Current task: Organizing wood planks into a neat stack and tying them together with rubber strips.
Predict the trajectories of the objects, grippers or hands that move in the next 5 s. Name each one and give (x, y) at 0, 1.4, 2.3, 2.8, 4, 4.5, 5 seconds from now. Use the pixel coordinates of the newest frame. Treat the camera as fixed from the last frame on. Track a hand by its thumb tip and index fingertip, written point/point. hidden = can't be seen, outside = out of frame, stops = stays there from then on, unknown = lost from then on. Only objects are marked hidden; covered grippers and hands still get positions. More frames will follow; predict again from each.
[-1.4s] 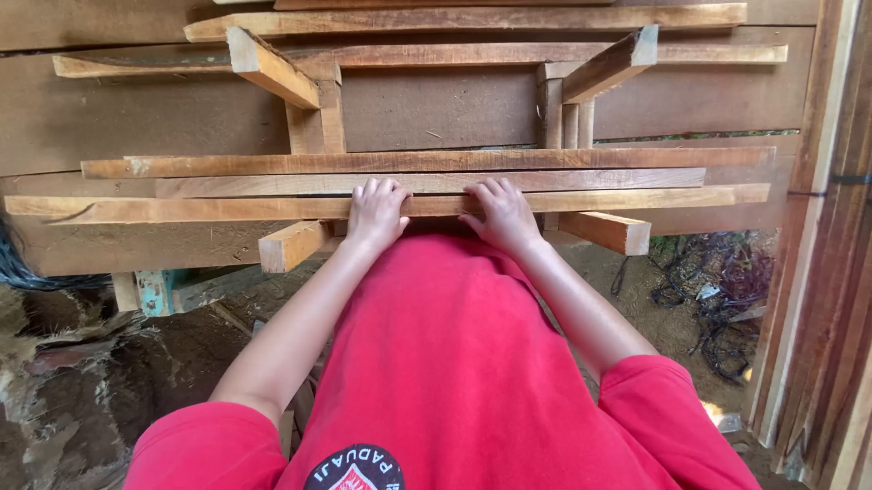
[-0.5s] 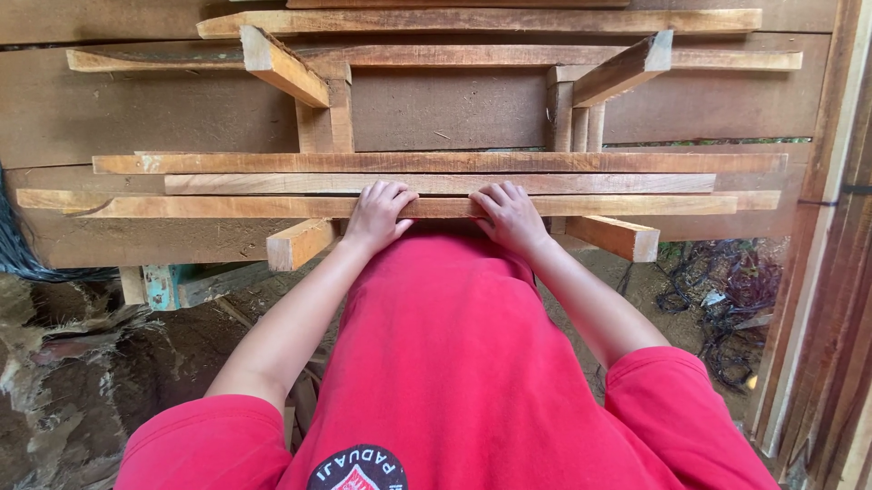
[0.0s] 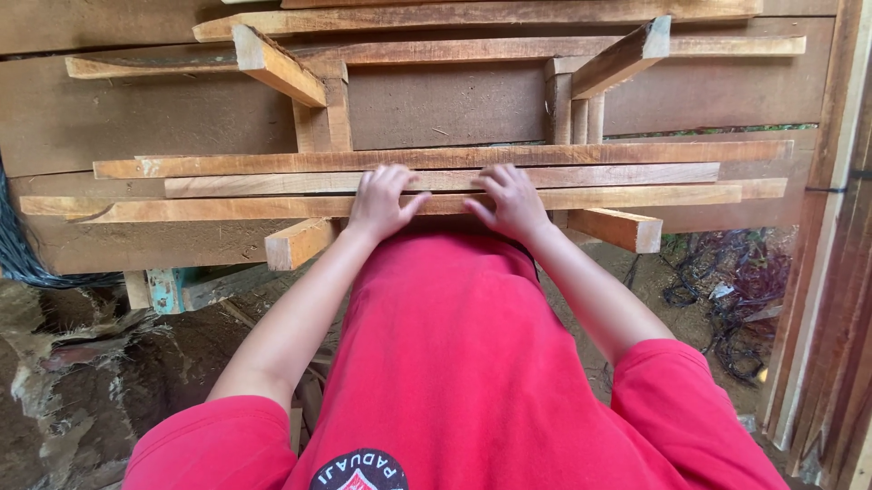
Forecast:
pale yellow plank with a bark edge: hidden outside outside (418, 88) (424, 141) (407, 155) (424, 182)
left hand: (427, 192)/(418, 178) (368, 2)/outside outside (411, 104)/(406, 80) (418, 135)/(403, 144) (421, 155)/(404, 143) (431, 194)/(415, 176)
right hand: (467, 201)/(473, 182) outside outside (543, 107)/(545, 70) (472, 129)/(492, 142) (478, 163)/(498, 141) (483, 194)/(502, 176)

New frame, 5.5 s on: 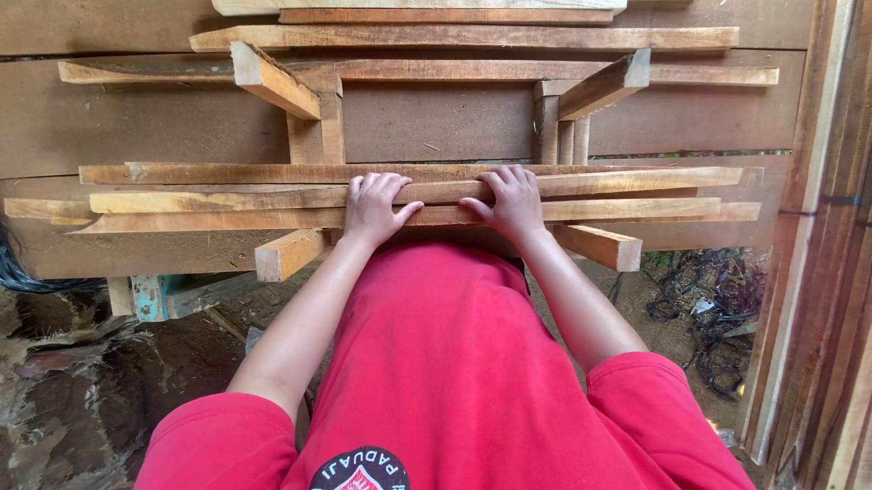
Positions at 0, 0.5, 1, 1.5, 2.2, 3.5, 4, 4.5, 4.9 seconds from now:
orange plank with a dark curved mark at its tapered end: (402, 216) (402, 216) (402, 216) (402, 216) (402, 216) hidden (396, 209) (393, 193) (398, 187)
pale yellow plank with a bark edge: (416, 193) (416, 193) (413, 189) (421, 189) (419, 189) (421, 215) (423, 210) (421, 205) (432, 209)
left hand: (418, 204)/(410, 179) (420, 206)/(410, 185) (416, 204)/(411, 185) (422, 205)/(420, 180) (423, 202)/(420, 179) (425, 231)/(422, 208) (403, 227)/(405, 206) (405, 221)/(409, 195) (411, 221)/(415, 202)
right hand: (465, 199)/(479, 176) (465, 204)/(476, 183) (467, 200)/(477, 179) (463, 200)/(470, 179) (464, 202)/(467, 178) (469, 230)/(473, 206) (484, 226)/(481, 200) (480, 220)/(477, 192) (476, 222)/(475, 205)

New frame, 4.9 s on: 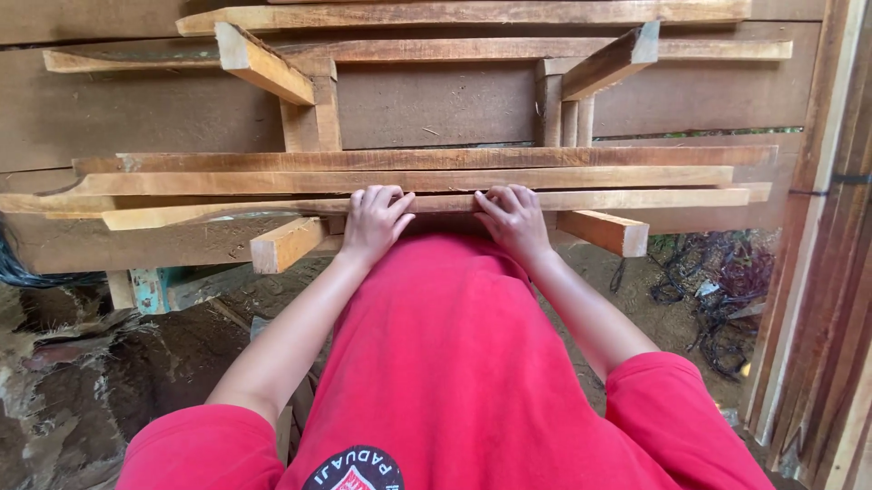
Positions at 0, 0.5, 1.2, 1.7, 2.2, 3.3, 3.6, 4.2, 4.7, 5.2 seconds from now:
left hand: (409, 215)/(413, 195) (406, 219)/(394, 175) (403, 225)/(395, 178) (400, 221)/(393, 175) (417, 171)/(390, 147) (418, 173)/(388, 160) (419, 169)/(392, 164) (406, 163)/(393, 160) stops
right hand: (476, 215)/(475, 197) (463, 220)/(477, 172) (467, 197)/(474, 177) (471, 221)/(474, 171) (447, 177)/(470, 142) (454, 168)/(469, 155) stops

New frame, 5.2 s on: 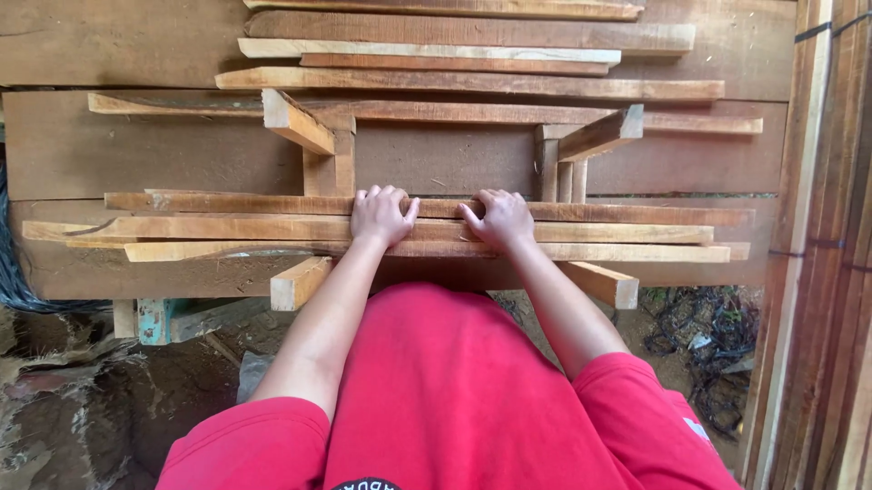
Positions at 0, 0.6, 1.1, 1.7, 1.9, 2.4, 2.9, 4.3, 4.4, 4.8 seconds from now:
very long brown plank: hidden outside outside outside outside (436, 103) (411, 99) (420, 136) stops
thin straight orange plank: (429, 207) (438, 188) (438, 188) (438, 188) (438, 188) (438, 188) (438, 188) (438, 188) (438, 188) (446, 184)
reddish plank with a grey chipped end: (420, 211) (437, 161) (437, 161) (437, 161) (437, 161) (437, 161) (437, 161) (437, 161) (437, 161) (442, 170)
left hand: (412, 204)/(402, 203) (421, 121)/(410, 128) outside outside outside (426, 137)/(404, 120) (423, 125)/(419, 104) (424, 156)/(402, 119) (427, 156)/(417, 145) (429, 168)/(417, 178)
right hand: (464, 209)/(476, 201) (459, 92)/(465, 97) outside outside outside (534, 140)/(543, 125) (513, 132)/(505, 107) (453, 138)/(462, 134) stops

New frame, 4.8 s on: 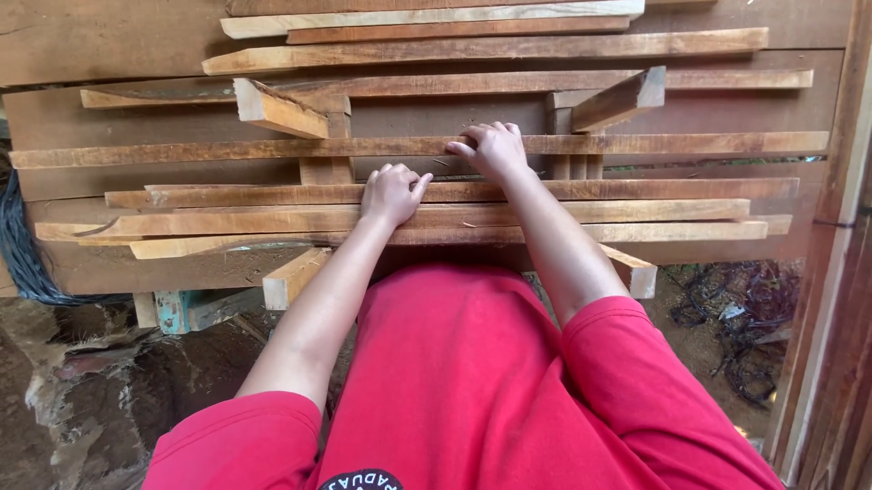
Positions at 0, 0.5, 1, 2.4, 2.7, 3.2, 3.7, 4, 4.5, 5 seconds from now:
very long brown plank: (420, 146) (417, 149) (409, 148) (404, 155) (403, 158) (411, 182) (408, 181) (409, 177) (410, 197) (407, 200)
thin straight orange plank: (450, 191) (450, 192) (443, 195) (431, 148) stops
reddish plank with a grey chipped end: (436, 195) (436, 196) (429, 197) (415, 198) (415, 198) (415, 198) (415, 198) (415, 198) (420, 201) (425, 204)
left hand: (428, 178)/(417, 187) (436, 197)/(422, 188) (438, 197)/(421, 191) (434, 160)/(418, 146) (432, 156)/(416, 144) (429, 163)/(419, 146) (418, 172)/(413, 174) (423, 177)/(403, 169) (427, 203)/(411, 192) (422, 203)/(412, 197)
right hand: (450, 147)/(461, 140) (458, 161)/(462, 139) (432, 158)/(439, 138) (457, 165)/(458, 140) (456, 159)/(460, 140) (454, 160)/(454, 143) (455, 172)/(460, 169) (455, 180)/(476, 169) (455, 207)/(466, 188) (454, 206)/(459, 193)

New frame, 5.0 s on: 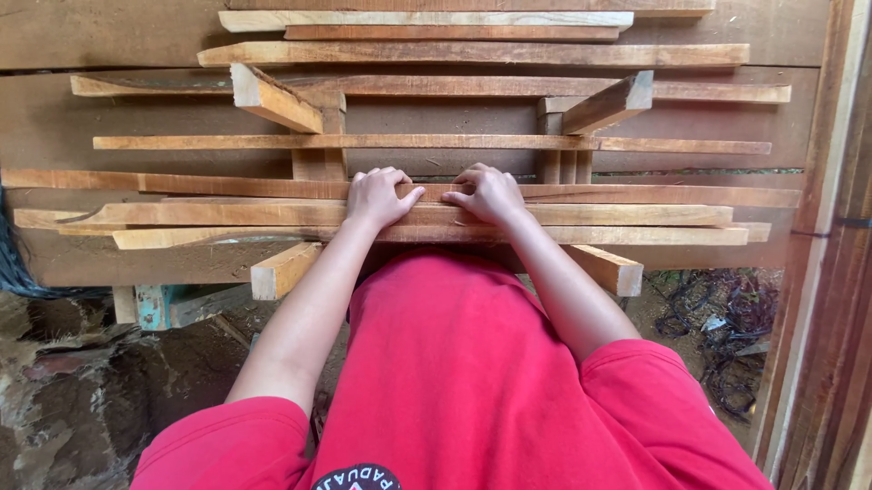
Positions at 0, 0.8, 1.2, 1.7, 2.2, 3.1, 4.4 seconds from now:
thin straight orange plank: (432, 140) (432, 140) (432, 140) (429, 158) (439, 172) (438, 172) (430, 182)
left hand: (417, 193)/(407, 187) (414, 185)/(408, 186) (413, 183)/(408, 186) (413, 180)/(402, 148) (421, 185)/(404, 161) (417, 185)/(416, 182) (424, 192)/(407, 178)
right hand: (448, 197)/(454, 185) (438, 197)/(456, 192) (443, 185)/(455, 171) (443, 164)/(460, 155) (444, 172)/(460, 171) (440, 172)/(459, 170) (439, 197)/(445, 177)

